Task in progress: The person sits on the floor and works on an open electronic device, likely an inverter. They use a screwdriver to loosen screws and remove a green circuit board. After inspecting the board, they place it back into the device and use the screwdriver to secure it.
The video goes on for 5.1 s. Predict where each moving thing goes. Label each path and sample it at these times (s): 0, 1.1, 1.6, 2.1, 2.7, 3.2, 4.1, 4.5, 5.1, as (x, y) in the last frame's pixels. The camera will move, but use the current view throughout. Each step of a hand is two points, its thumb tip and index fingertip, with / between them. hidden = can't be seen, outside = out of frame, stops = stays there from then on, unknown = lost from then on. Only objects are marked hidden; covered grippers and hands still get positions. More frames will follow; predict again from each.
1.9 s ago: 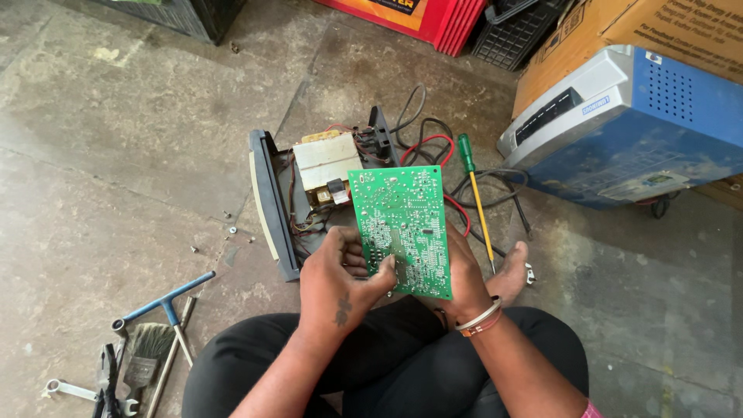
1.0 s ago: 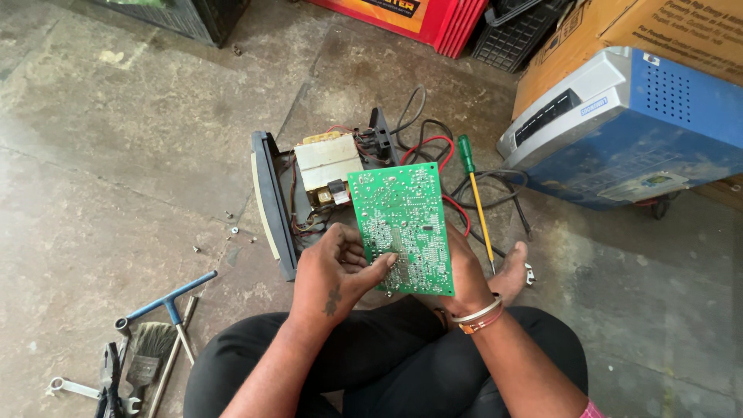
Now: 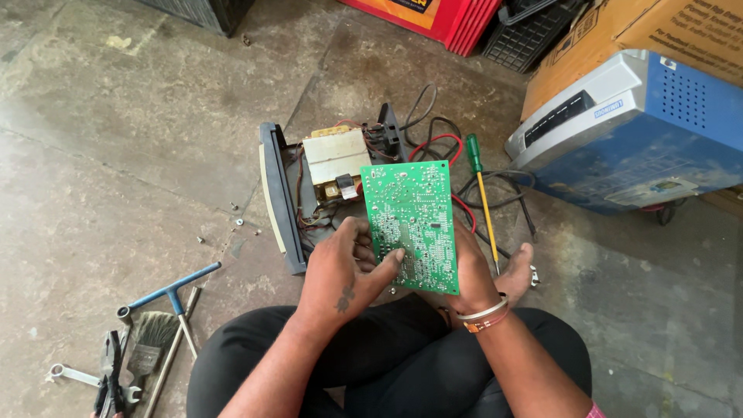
green circuit board: (411, 225) (408, 228) (417, 223) (418, 225) (412, 227) (408, 228) (416, 224) (426, 223) (432, 222)
left hand: (400, 255)/(374, 236) (393, 252)/(373, 231) (397, 254)/(376, 234) (400, 256)/(371, 239) (398, 255)/(367, 240) (392, 256)/(364, 238) (385, 248)/(372, 234) (378, 250)/(379, 237) (379, 258)/(382, 238)
right hand: (447, 222)/(421, 211) (446, 224)/(421, 209) (453, 221)/(422, 213) (454, 223)/(422, 217) (448, 222)/(418, 215) (446, 223)/(420, 220) (453, 218)/(421, 212) (460, 222)/(430, 217) (467, 224)/(435, 220)

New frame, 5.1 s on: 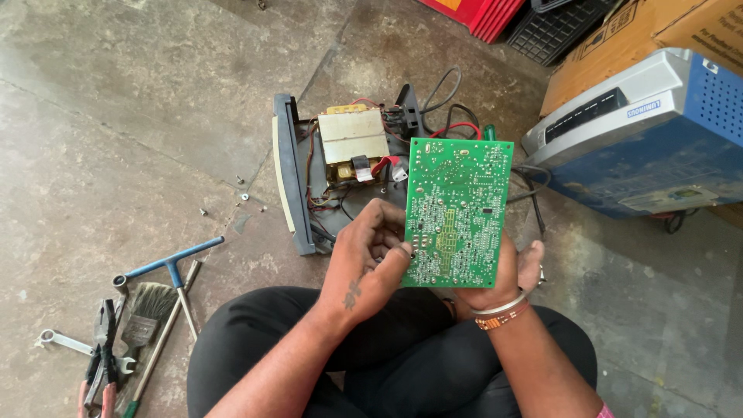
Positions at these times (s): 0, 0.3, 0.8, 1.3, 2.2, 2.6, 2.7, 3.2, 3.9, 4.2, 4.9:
green circuit board: (456, 214) (459, 212) (451, 215) (454, 213) (468, 222) (469, 222) (468, 222) (444, 229) (448, 219) (438, 224) (425, 225)
left hand: (403, 247)/(407, 226) (415, 251)/(410, 223) (430, 254)/(405, 225) (426, 257)/(407, 219) (429, 260)/(420, 217) (436, 262)/(419, 222) (436, 262)/(419, 223) (422, 228)/(405, 224) (421, 234)/(403, 233) (426, 233)/(395, 236) (410, 224)/(391, 233)
right hand: (488, 218)/(456, 211) (487, 215)/(453, 210) (482, 218)/(450, 207) (486, 217)/(457, 205) (540, 243)/(484, 215) (537, 244)/(480, 220) (532, 242)/(478, 218) (483, 233)/(454, 212) (485, 219)/(450, 209) (478, 222)/(444, 212) (463, 222)/(435, 207)

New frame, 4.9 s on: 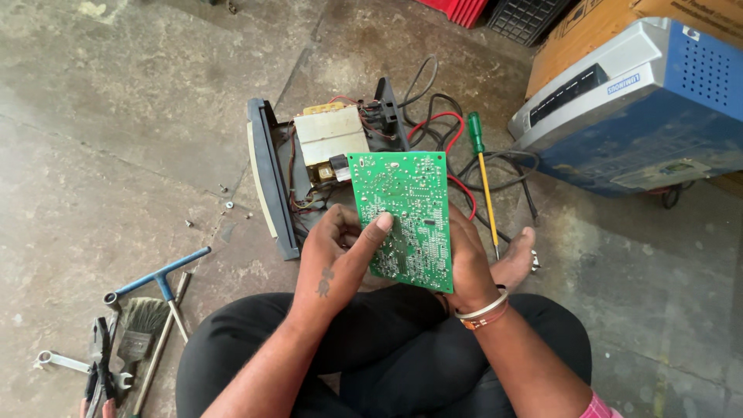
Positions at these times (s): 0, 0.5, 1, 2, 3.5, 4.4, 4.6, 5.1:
green circuit board: (404, 219) (395, 225) (395, 224) (374, 227) (382, 262) (377, 256) (375, 256) (402, 272)
left hand: (386, 220)/(370, 230) (406, 237)/(364, 235) (406, 238)/(364, 235) (335, 207)/(394, 203) (301, 217)/(390, 206) (294, 214)/(390, 206) (289, 215)/(390, 207) (320, 231)/(398, 221)
right hand: (443, 214)/(414, 201) (431, 222)/(411, 194) (429, 221)/(414, 192) (406, 234)/(421, 181) (441, 286)/(432, 273) (443, 310)/(444, 243) (447, 309)/(450, 253) (467, 281)/(465, 257)

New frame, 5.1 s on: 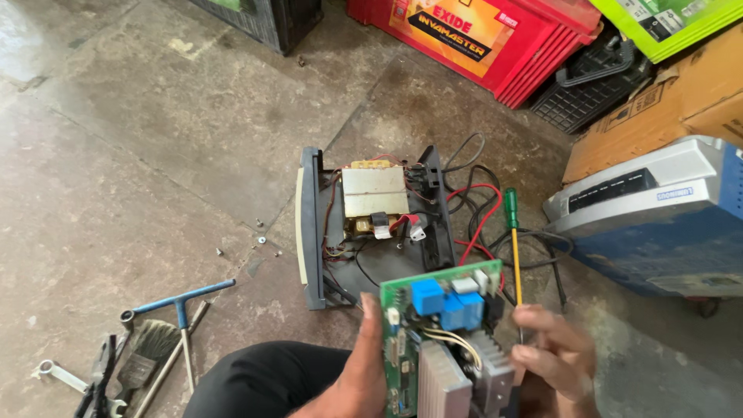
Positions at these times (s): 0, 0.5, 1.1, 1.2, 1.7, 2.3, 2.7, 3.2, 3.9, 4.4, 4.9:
green circuit board: (443, 354) (466, 386) (462, 382) (460, 379) (455, 377) (454, 379) (452, 374) (447, 370) (442, 372) (441, 365) (432, 364)
left hand: (369, 298)/(444, 298) (410, 317)/(481, 331) (407, 313)/(468, 325) (407, 311)/(472, 324) (403, 310)/(468, 321) (405, 308)/(470, 323) (396, 303)/(464, 317) (391, 300)/(465, 318) (390, 298)/(464, 318) (383, 288)/(469, 316) (368, 291)/(440, 306)
right hand: (508, 375)/(509, 349) (461, 393)/(481, 397) (496, 414)/(477, 378) (503, 412)/(477, 372) (471, 389)/(468, 359) (478, 385)/(469, 357) (601, 394)/(519, 331) (549, 332)/(517, 291) (530, 346)/(503, 314) (534, 376)/(551, 323) (514, 390)/(526, 352)

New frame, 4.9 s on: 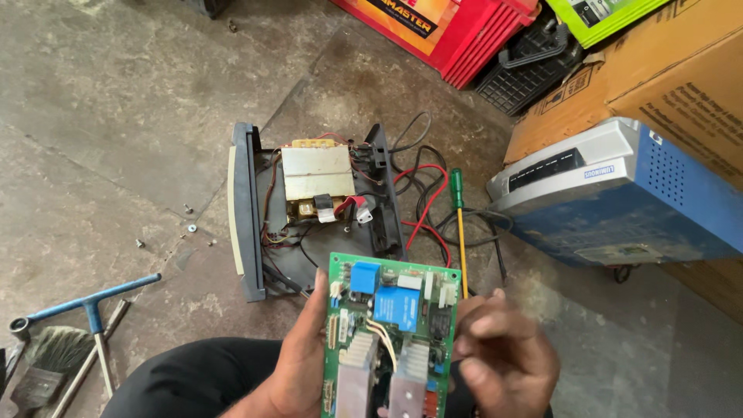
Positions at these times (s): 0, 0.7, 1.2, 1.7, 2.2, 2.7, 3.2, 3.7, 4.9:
green circuit board: (389, 345) (401, 358) (397, 366) (400, 369) (381, 361) (369, 348) (356, 354) (356, 385) (399, 372)
left hand: (322, 274)/(397, 286) (325, 292)/(399, 299) (310, 321)/(394, 325) (304, 361)/(417, 335) (282, 328)/(382, 313) (304, 284)/(354, 291) (280, 295)/(335, 298) (259, 365)/(409, 355) (307, 349)/(417, 341)
right hand: (469, 365)/(481, 327) (464, 365)/(483, 348) (461, 350)/(494, 335) (449, 360)/(495, 306) (448, 362)/(494, 310) (450, 396)/(485, 355) (440, 393)/(453, 365) (441, 373)/(441, 357) (447, 357)/(449, 342)

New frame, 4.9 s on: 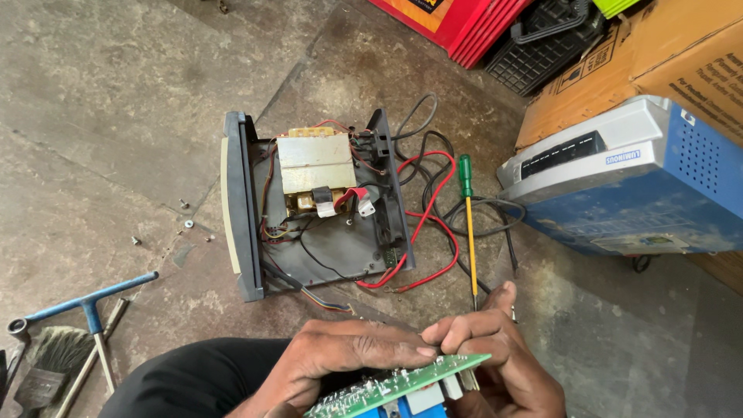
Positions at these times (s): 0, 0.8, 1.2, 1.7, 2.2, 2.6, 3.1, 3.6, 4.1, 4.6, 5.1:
green circuit board: (401, 392) (387, 391) (374, 388) (376, 379) (387, 368) (386, 368) (383, 359) (385, 348) (386, 350) (389, 346) (392, 352)
left hand: (286, 393)/(420, 358) (266, 398)/(407, 349) (244, 400)/(405, 346) (252, 403)/(399, 338) (257, 407)/(400, 324) (283, 406)/(397, 319) (254, 410)/(389, 317) (284, 335)/(358, 307) (286, 348)/(359, 317) (290, 349)/(378, 314) (291, 354)/(363, 323)
right hand: (454, 368)/(456, 353) (455, 375)/(447, 364) (459, 368)/(445, 351) (479, 379)/(458, 332) (466, 371)/(466, 324) (460, 383)/(458, 315) (449, 391)/(446, 318) (437, 413)/(452, 327) (439, 412)/(448, 333) (434, 402)/(452, 326) (437, 410)/(443, 328)

